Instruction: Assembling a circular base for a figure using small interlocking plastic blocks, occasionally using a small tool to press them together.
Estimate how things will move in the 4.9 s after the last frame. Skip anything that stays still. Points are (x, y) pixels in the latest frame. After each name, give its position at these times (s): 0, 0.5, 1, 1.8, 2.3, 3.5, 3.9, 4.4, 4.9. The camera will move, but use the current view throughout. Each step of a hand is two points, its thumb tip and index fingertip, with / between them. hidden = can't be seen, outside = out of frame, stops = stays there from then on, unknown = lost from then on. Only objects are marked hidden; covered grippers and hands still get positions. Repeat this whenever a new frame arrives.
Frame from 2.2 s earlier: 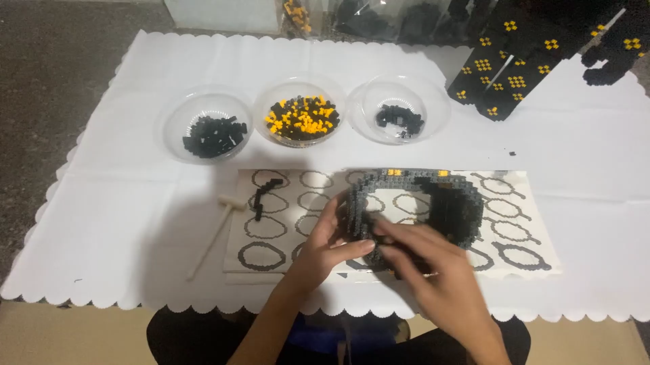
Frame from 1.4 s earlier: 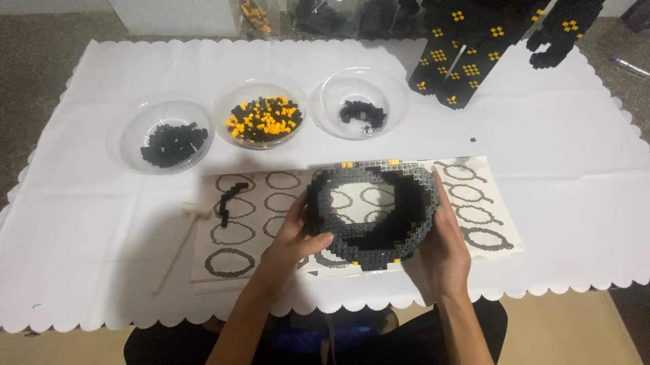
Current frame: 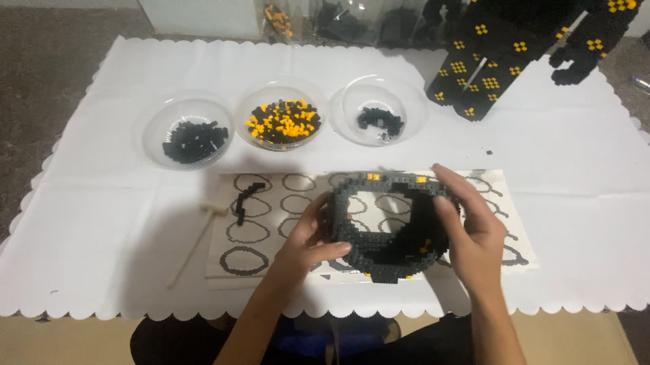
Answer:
black and yellow block ring: (390, 226) (386, 225) (378, 225) (381, 226) (381, 227) stops
left hand: (350, 257)/(331, 200) (350, 260)/(332, 199) (352, 253)/(333, 194) (353, 256)/(332, 194) (354, 257)/(331, 193) (203, 144)/(203, 139) (196, 145)/(203, 140) (248, 199)/(249, 179) (244, 206)/(243, 188)
right hand: (439, 201)/(439, 175) (385, 193)/(383, 173) (378, 188)/(369, 177) (374, 186)/(366, 179) (373, 188)/(368, 179) stops

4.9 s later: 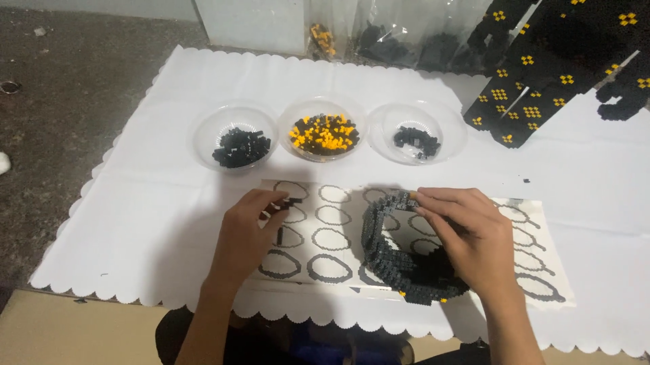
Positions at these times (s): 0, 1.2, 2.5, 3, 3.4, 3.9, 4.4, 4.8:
left hand: (286, 211)/(288, 194) (388, 223)/(379, 217) (389, 216)/(384, 207) (390, 220)/(385, 213) (392, 216)/(382, 214) (392, 221)/(382, 214) (386, 241)/(375, 227) (381, 238)/(371, 227)

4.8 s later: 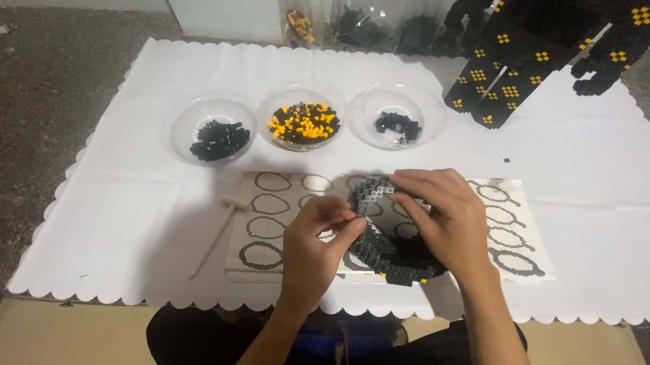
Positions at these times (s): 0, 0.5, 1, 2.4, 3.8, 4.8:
black and yellow block ring: (400, 229) (401, 229) (415, 227) (413, 230) (413, 229) (403, 209)
zigzag strip of black blocks: hidden hidden hidden hidden (163, 202) (178, 199)
left hand: (361, 222)/(350, 212) (359, 221)/(349, 211) (363, 215)/(355, 208) (362, 221)/(353, 212) (149, 215)/(154, 204) (187, 204)/(193, 190)
right hand: (394, 194)/(392, 180) (394, 196)/(393, 181) (440, 214)/(455, 182) (440, 223)/(462, 187) (440, 221)/(459, 185) (462, 195)/(483, 170)

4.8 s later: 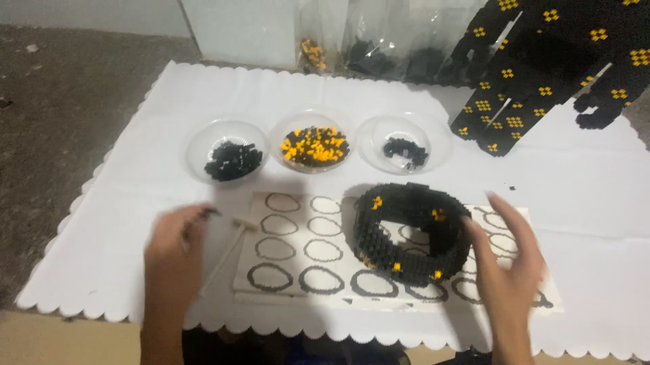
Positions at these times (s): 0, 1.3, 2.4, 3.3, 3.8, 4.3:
black and yellow block ring: (411, 233) (411, 233) (411, 233) (410, 257) (410, 262) (405, 263)
zigzag strip of black blocks: (195, 219) hidden (183, 240) stops
small black block piece: hidden hidden (343, 301) (368, 260) (376, 242) (370, 266)
right hand: (469, 223)/(488, 199) (372, 354)/(360, 340) (407, 201)/(412, 173) (404, 225)/(411, 204) (406, 228)/(411, 209) (410, 228)/(411, 209)

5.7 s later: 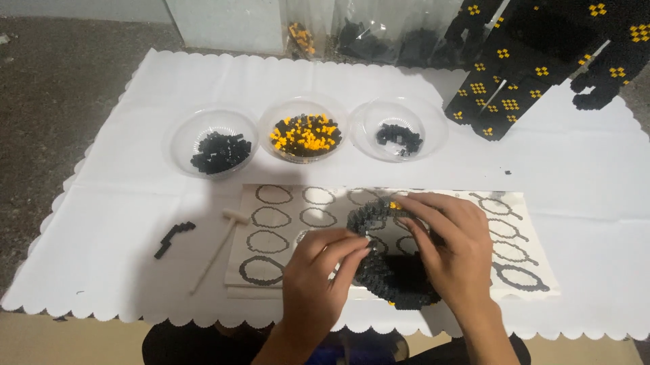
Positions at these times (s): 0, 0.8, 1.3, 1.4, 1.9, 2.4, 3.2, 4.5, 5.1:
black and yellow block ring: (400, 253) (407, 252) (402, 250) (402, 250) (401, 250) (401, 251) (403, 252) (407, 253) (402, 237)
small white mallet: (218, 247) (218, 247) (218, 247) (218, 247) (218, 247) (218, 247) (218, 247) (218, 247) (227, 233)
small black block piece: (371, 245) (384, 215) (391, 224) (391, 225) (390, 225) (389, 224) (391, 216) hidden hidden
left hand: (365, 247)/(362, 239) (375, 220)/(381, 216) (382, 226)/(388, 230) (381, 228)/(387, 231) (382, 227)/(385, 231) (379, 226)/(383, 228) (374, 218)/(383, 219) (369, 215)/(381, 218) (239, 243)/(223, 223)
right hand: (405, 216)/(398, 200) (411, 213)/(397, 200) (404, 216)/(398, 203) (404, 215)/(399, 202) (403, 216)/(396, 200) (402, 217)/(396, 202) (409, 217)/(397, 203) (410, 214)/(396, 204) (386, 199)/(389, 180)

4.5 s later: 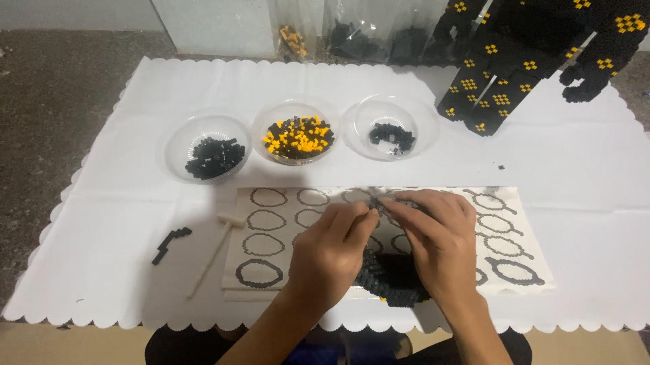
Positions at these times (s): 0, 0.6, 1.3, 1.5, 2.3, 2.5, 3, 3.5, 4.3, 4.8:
black and yellow block ring: (398, 251) (395, 235) (393, 227) stops
small white mallet: (215, 249) (222, 238) (342, 187) (347, 187) (344, 185) (354, 183) (305, 191) (314, 191) (345, 133) (346, 158)
left hand: (358, 215)/(369, 217) (235, 247)/(218, 228) (341, 188)/(348, 177) (338, 186)/(341, 186) (336, 195)/(346, 179) (343, 190)/(348, 180) (302, 201)/(305, 182) (315, 195)/(315, 182) (341, 157)/(346, 163) (333, 164)/(337, 169)
right hand: (399, 213)/(385, 203) (377, 198)/(379, 179) (363, 196)/(361, 184) (364, 195)/(362, 185) (364, 196)/(362, 185) (373, 194)/(370, 172) (453, 195)/(446, 188) (453, 183)/(448, 177) (384, 185)/(365, 177) (381, 185)/(361, 174)

